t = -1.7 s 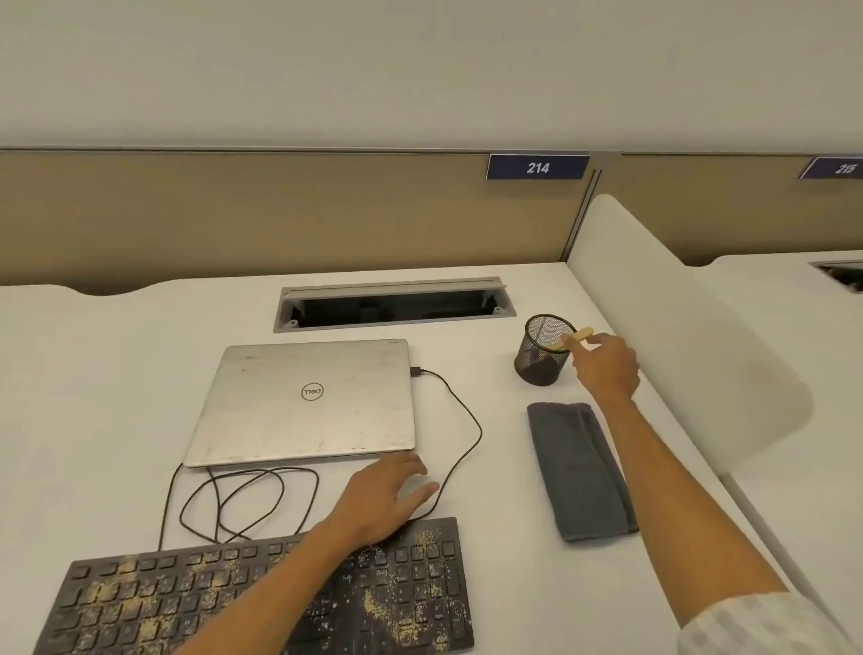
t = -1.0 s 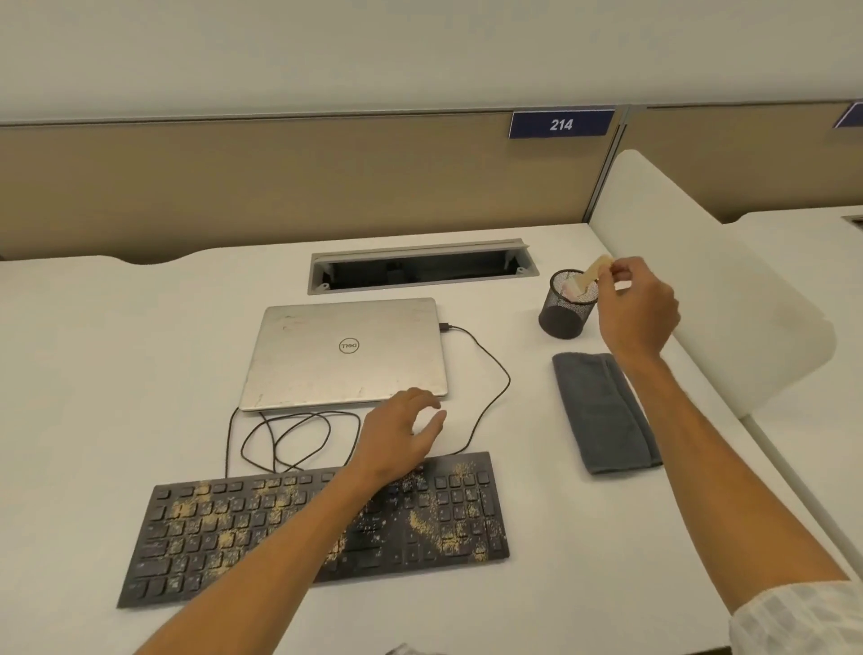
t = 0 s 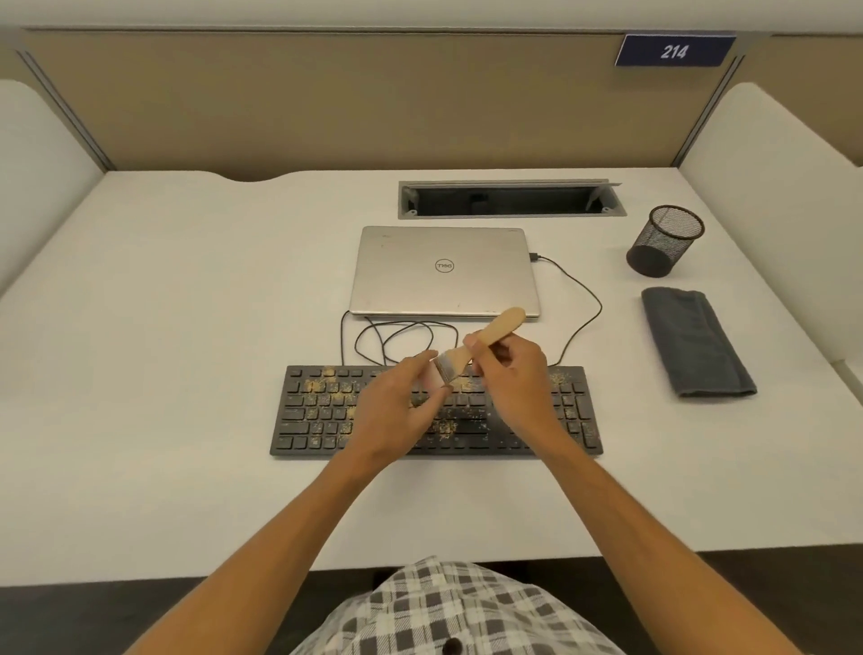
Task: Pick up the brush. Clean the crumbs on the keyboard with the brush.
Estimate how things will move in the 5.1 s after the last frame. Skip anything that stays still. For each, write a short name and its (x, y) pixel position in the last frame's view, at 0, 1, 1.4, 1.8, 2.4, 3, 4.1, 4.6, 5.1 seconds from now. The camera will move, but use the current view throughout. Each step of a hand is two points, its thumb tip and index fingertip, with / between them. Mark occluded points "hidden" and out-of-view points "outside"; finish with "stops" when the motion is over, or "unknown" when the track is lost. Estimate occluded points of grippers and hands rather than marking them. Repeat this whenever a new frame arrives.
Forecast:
small wooden-handled paintbrush: (475, 346) (374, 367) (328, 347) (325, 339) (297, 351) (292, 360) (292, 353) (296, 341) (309, 336)
left hand: (442, 386)/(437, 362) (323, 448)/(285, 375) stops
right hand: (466, 338)/(459, 349) (368, 360)/(362, 364) (317, 340)/(319, 350) (315, 331)/(337, 356) (288, 348)/(316, 363) (281, 361)/(312, 373) (285, 350)/(307, 355) (293, 339)/(316, 342) (309, 336)/(333, 342)

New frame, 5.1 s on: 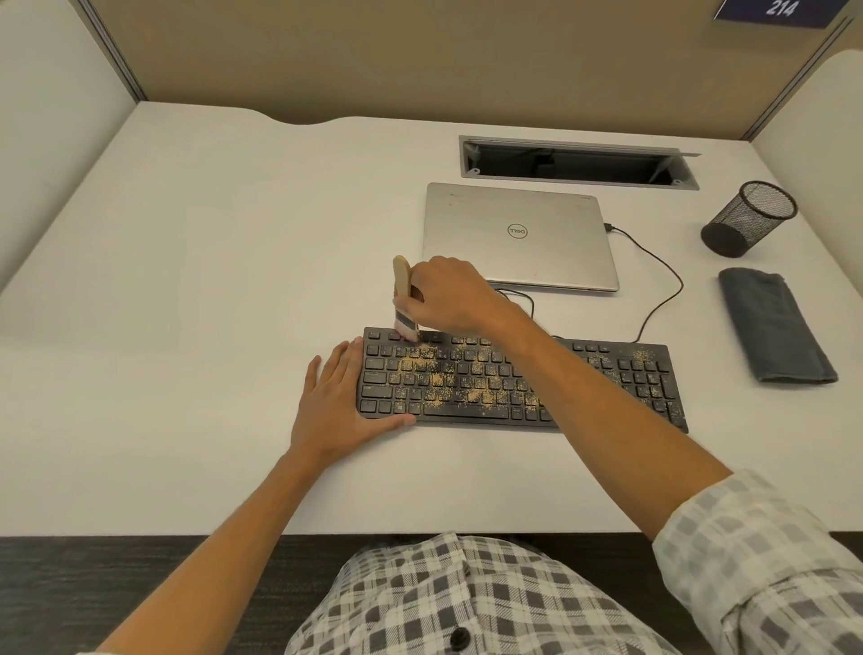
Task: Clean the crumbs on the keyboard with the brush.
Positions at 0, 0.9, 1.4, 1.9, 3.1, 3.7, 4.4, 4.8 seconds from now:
small wooden-handled paintbrush: (403, 297) (417, 305) (414, 310) (421, 305) (447, 307) (401, 314) (378, 324) (372, 335)
right hand: (402, 297)/(429, 305) (412, 304)/(438, 310) (410, 309)/(434, 316) (420, 303)/(447, 312) (442, 305)/(468, 314) (394, 311)/(413, 329) (370, 318)/(397, 329) (366, 329)/(395, 340)

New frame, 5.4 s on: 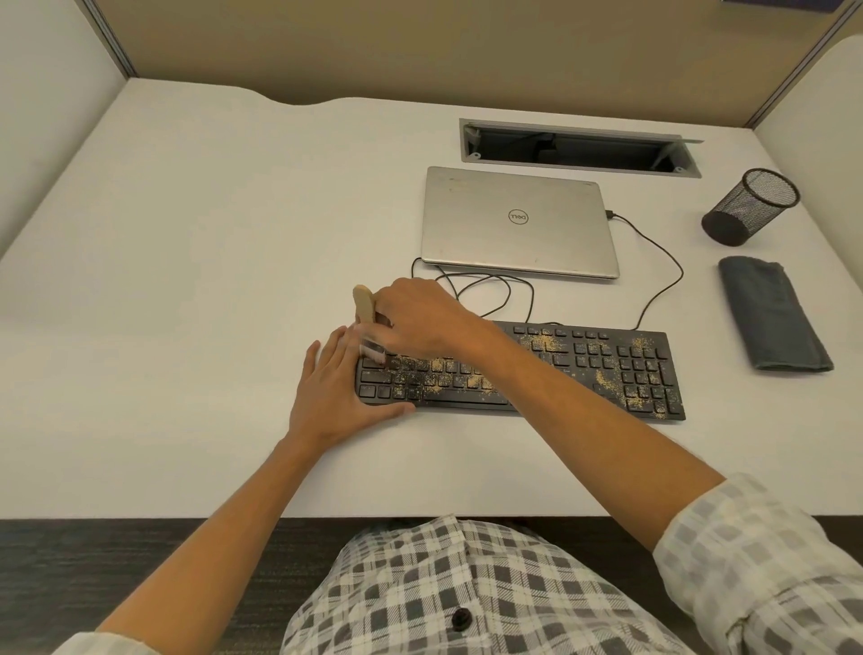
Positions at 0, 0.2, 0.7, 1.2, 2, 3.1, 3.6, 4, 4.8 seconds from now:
small wooden-handled paintbrush: (367, 324) (374, 328) (375, 341) (369, 348) (366, 366) (413, 298) (413, 287) (403, 293) (383, 306)
left hand: (411, 401)/(368, 336) (411, 401)/(364, 329) (411, 402)/(365, 336) (411, 400)/(366, 331) (411, 402)/(368, 336) (412, 404)/(361, 322) stops
right hand: (362, 320)/(397, 329) (367, 324)/(397, 330) (367, 333)/(401, 341) (365, 348)/(397, 352) (365, 363)/(395, 359) (397, 300)/(414, 307) (406, 275)/(411, 291) (398, 284)/(414, 303) (372, 297)/(397, 299)

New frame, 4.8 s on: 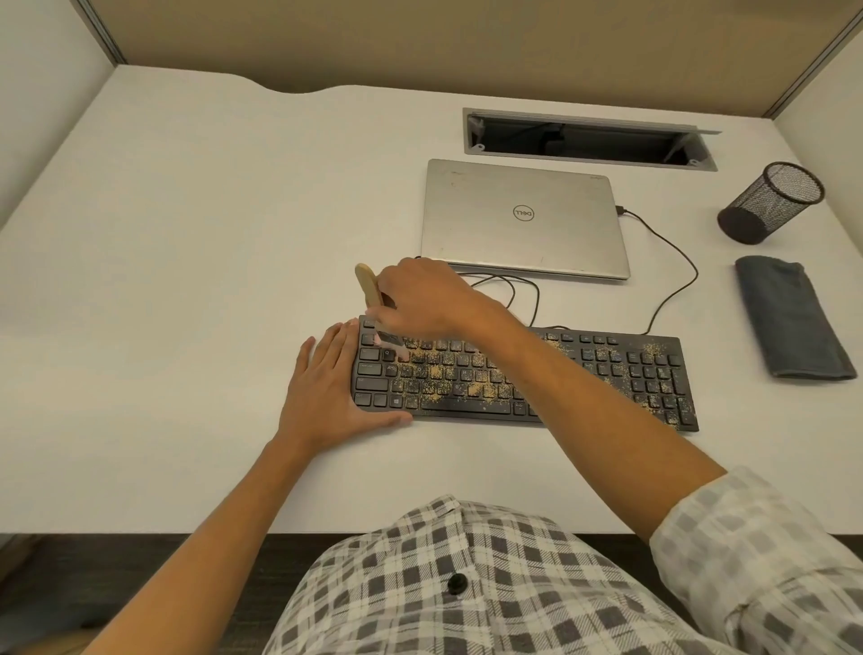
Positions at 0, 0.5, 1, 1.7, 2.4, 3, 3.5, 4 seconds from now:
small wooden-handled paintbrush: (379, 311) (366, 304) (362, 305) (369, 301) (389, 293) (388, 298) (382, 302) (408, 304)
right hand: (367, 302)/(393, 303) (357, 299)/(389, 309) (353, 300)/(388, 308) (360, 292)/(391, 305) (379, 287)/(409, 299) (379, 292)/(409, 302) (373, 295)/(405, 302) (397, 293)/(427, 301)

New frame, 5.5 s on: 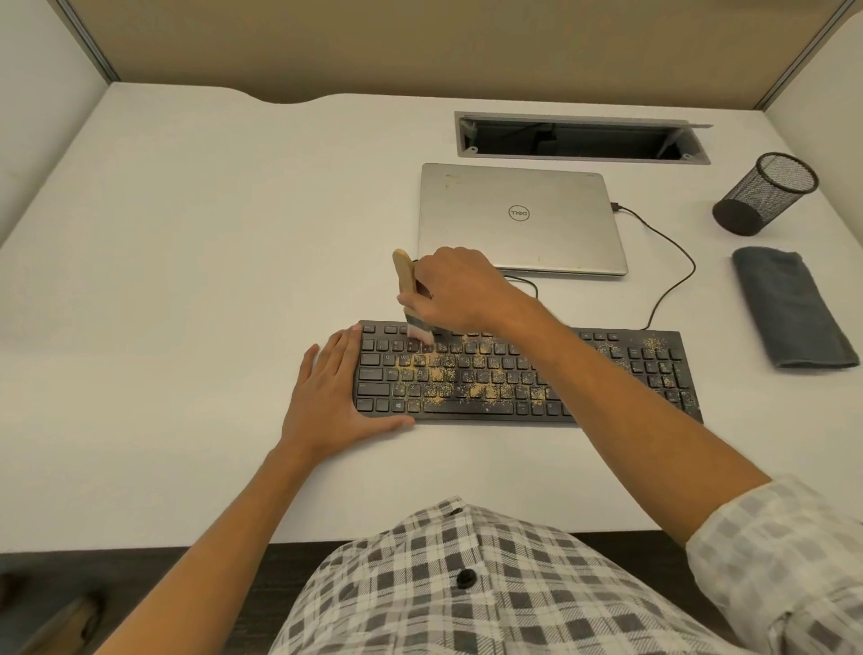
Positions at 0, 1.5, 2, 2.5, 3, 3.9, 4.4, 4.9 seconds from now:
small wooden-handled paintbrush: (411, 296) (399, 306) (414, 308) (390, 295) (454, 294) (419, 304) (421, 315) (398, 317)
right hand: (403, 294)/(432, 297) (386, 298)/(415, 302) (406, 295)/(432, 300) (381, 294)/(411, 302) (443, 283)/(471, 291) (412, 300)/(447, 311) (410, 311)/(448, 323) (387, 309)/(424, 321)

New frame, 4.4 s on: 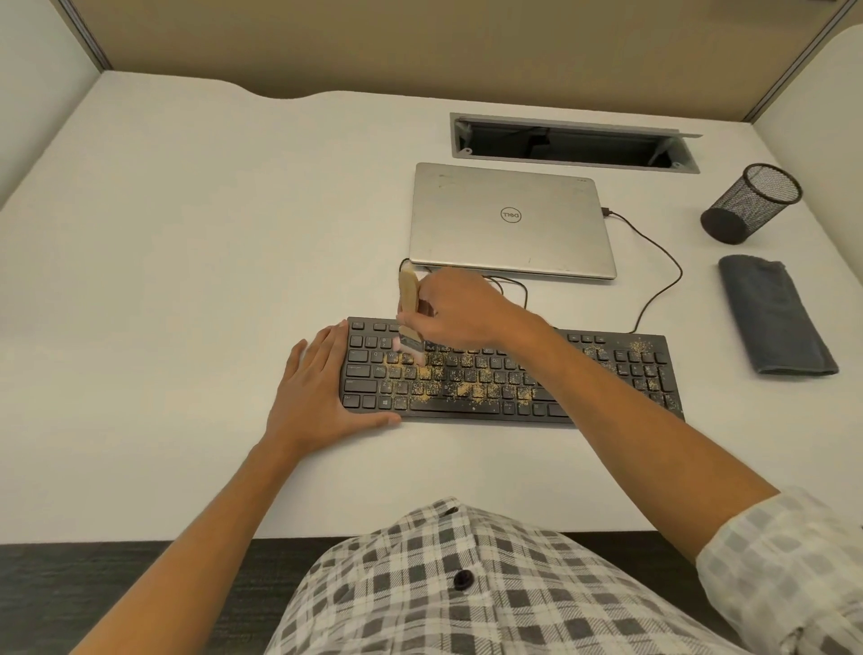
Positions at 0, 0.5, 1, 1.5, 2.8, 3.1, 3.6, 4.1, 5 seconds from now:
small wooden-handled paintbrush: (410, 312) (387, 313) (377, 302) (367, 313) (375, 328) (375, 331) (371, 318) (358, 320) (361, 339)
right hand: (398, 308)/(436, 320) (376, 304)/(412, 317) (365, 302)/(402, 311) (355, 305)/(394, 315) (358, 316)/(393, 320) (361, 313)/(389, 319) (362, 310)/(393, 316) (349, 316)/(385, 319) (353, 329)/(387, 335)

